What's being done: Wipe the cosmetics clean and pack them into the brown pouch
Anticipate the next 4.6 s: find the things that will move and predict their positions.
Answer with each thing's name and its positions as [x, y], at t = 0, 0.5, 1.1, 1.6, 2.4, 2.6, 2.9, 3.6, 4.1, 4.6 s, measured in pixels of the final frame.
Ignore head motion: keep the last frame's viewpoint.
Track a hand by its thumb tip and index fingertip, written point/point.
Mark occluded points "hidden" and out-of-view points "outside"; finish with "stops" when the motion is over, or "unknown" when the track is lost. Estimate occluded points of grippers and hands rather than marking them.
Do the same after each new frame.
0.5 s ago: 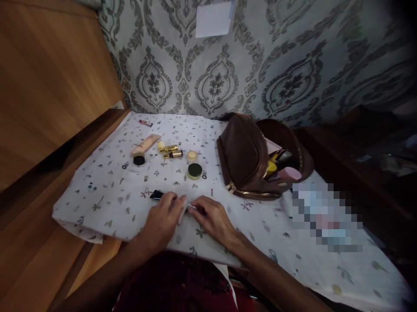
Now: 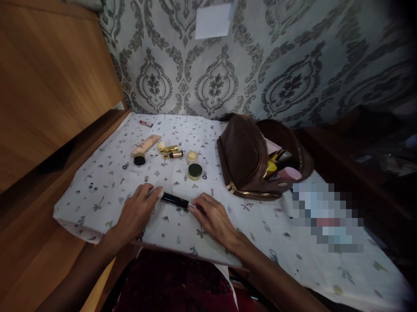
black cosmetic tube: [175, 200] [181, 200] [178, 193] [172, 189] [180, 189] [184, 191] [187, 190] [181, 180] [180, 174] [213, 188]
white wipe: [155, 192] hidden hidden hidden hidden hidden [172, 186] [178, 200] [184, 212] [182, 200]
left hand: [151, 198]/[161, 189] [166, 201]/[176, 190] [157, 190]/[168, 181] [181, 205]/[193, 195] [176, 199]/[188, 189] [165, 183]/[172, 174] [168, 180]/[174, 170] unknown
right hand: [192, 207]/[192, 210] [194, 205]/[188, 203] [195, 203]/[190, 203] [194, 204]/[192, 206] [195, 201]/[193, 206] [194, 199]/[197, 208] [197, 196]/[198, 203] [195, 202]/[196, 204] [185, 200]/[190, 202] [227, 181]/[220, 179]

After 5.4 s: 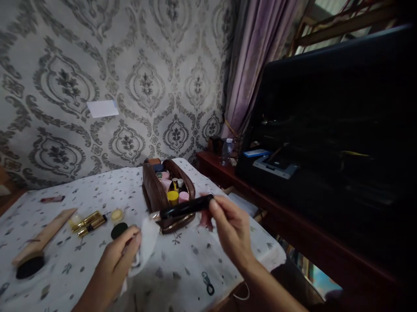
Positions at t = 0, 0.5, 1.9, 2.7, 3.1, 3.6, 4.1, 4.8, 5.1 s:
black cosmetic tube: [184, 209] [185, 171] [178, 173] hidden hidden hidden hidden hidden hidden
white wipe: [145, 244] hidden hidden hidden hidden [95, 239] [87, 227] [79, 213] [76, 219]
left hand: [138, 235]/[146, 231] [148, 220]/[169, 205] [159, 223]/[169, 205] unknown
right hand: [208, 201]/[195, 199] [194, 163]/[187, 168] [183, 169]/[181, 176] [168, 182]/[162, 182] [165, 179]/[158, 178] [164, 176]/[158, 171] [142, 218]/[132, 217] [134, 239]/[121, 240] [120, 256]/[115, 263]

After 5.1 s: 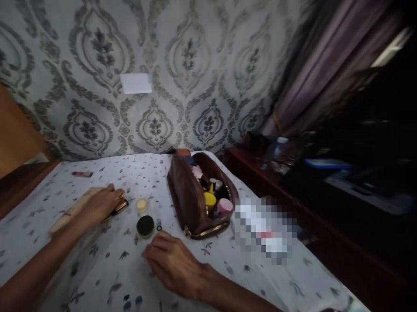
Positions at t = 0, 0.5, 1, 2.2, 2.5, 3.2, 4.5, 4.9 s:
white wipe: [104, 203] [97, 218] [88, 241] [113, 250] [118, 252] [128, 229] [107, 288] [116, 293]
gold cosmetic tube: [111, 201] [104, 200] [101, 242] [129, 270] [122, 266] [137, 251] [132, 250] [140, 247]
left hand: [121, 198]/[124, 196] [109, 197]/[107, 195] [110, 230]/[112, 217] [132, 239]/[129, 252] [123, 227]/[127, 243] [127, 236]/[129, 220] [130, 236]/[130, 249] [141, 244]/[145, 237]
right hand: [149, 260]/[143, 266] [206, 223]/[202, 210] [194, 204]/[194, 173] [131, 293]/[128, 271] [123, 290]/[122, 265] [138, 252]/[137, 244] [133, 266]/[140, 249] [138, 261]/[141, 246]

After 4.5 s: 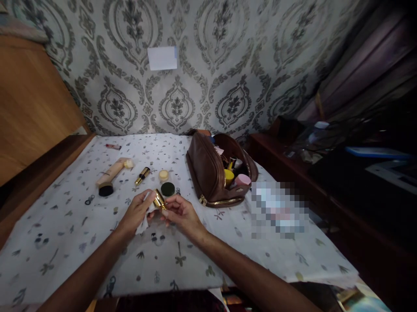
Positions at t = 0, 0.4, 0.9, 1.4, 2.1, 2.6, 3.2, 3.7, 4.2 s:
white wipe: [143, 223] [149, 228] [156, 208] [162, 222] [169, 217] [164, 222] [156, 224] [186, 213] [214, 203]
gold cosmetic tube: [160, 203] [165, 203] [161, 199] [168, 198] [180, 203] [172, 210] [176, 224] [305, 177] [248, 163]
left hand: [160, 191]/[157, 203] [168, 199]/[168, 198] [163, 196]/[165, 199] [175, 210]/[174, 215] [182, 215]/[178, 196] [170, 205]/[169, 206] [179, 201]/[169, 215] [231, 181]/[232, 171] [222, 183]/[229, 174]
right hand: [162, 212]/[165, 204] [164, 212]/[166, 203] [164, 210]/[164, 196] [172, 207]/[172, 205] [184, 200]/[185, 194] [167, 230]/[167, 199] [176, 231]/[173, 221] [300, 178]/[281, 170] [248, 166]/[250, 169]

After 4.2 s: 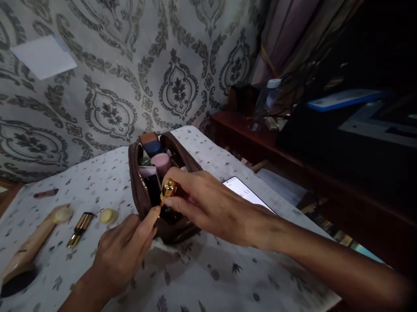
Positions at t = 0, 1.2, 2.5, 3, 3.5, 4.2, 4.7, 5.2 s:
white wipe: [163, 248] [162, 261] [162, 261] [162, 261] [162, 261] [162, 261] [98, 275] [88, 218]
gold and black cosmetic tube: [81, 229] [81, 229] [81, 229] [81, 229] [81, 229] [81, 229] [81, 229] [94, 235]
left hand: [151, 227]/[158, 208] [143, 237]/[158, 215] [147, 245]/[159, 220] [133, 268]/[139, 246] [129, 278]/[134, 255] [85, 282]/[97, 246] [60, 307]/[71, 296] [83, 222]/[84, 217]
right hand: [170, 195]/[171, 203] [169, 207]/[160, 210] [165, 200]/[156, 202] [169, 204]/[159, 209] [162, 209]/[163, 210] [158, 208]/[155, 219] [129, 300]/outside outside

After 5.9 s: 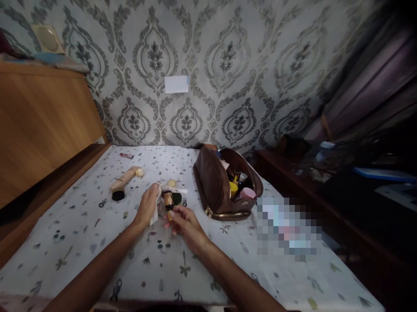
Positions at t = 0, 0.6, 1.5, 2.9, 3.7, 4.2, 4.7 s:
white wipe: [156, 206] [155, 206] [149, 225] [153, 220] [164, 216] [164, 215] [173, 205]
gold and black cosmetic tube: [169, 205] [172, 201] [165, 218] [169, 212] [178, 207] stops
left hand: [157, 184]/[159, 195] [157, 195]/[156, 193] [169, 204]/[169, 211] [166, 195]/[169, 197] [175, 196]/[175, 201] [174, 198]/[179, 200] [177, 211]/[184, 197]
right hand: [168, 211]/[171, 213] [174, 205]/[177, 208] [170, 220]/[165, 219] [168, 213]/[169, 208] [173, 208]/[176, 204] [177, 204]/[177, 203] [187, 196]/[183, 200]

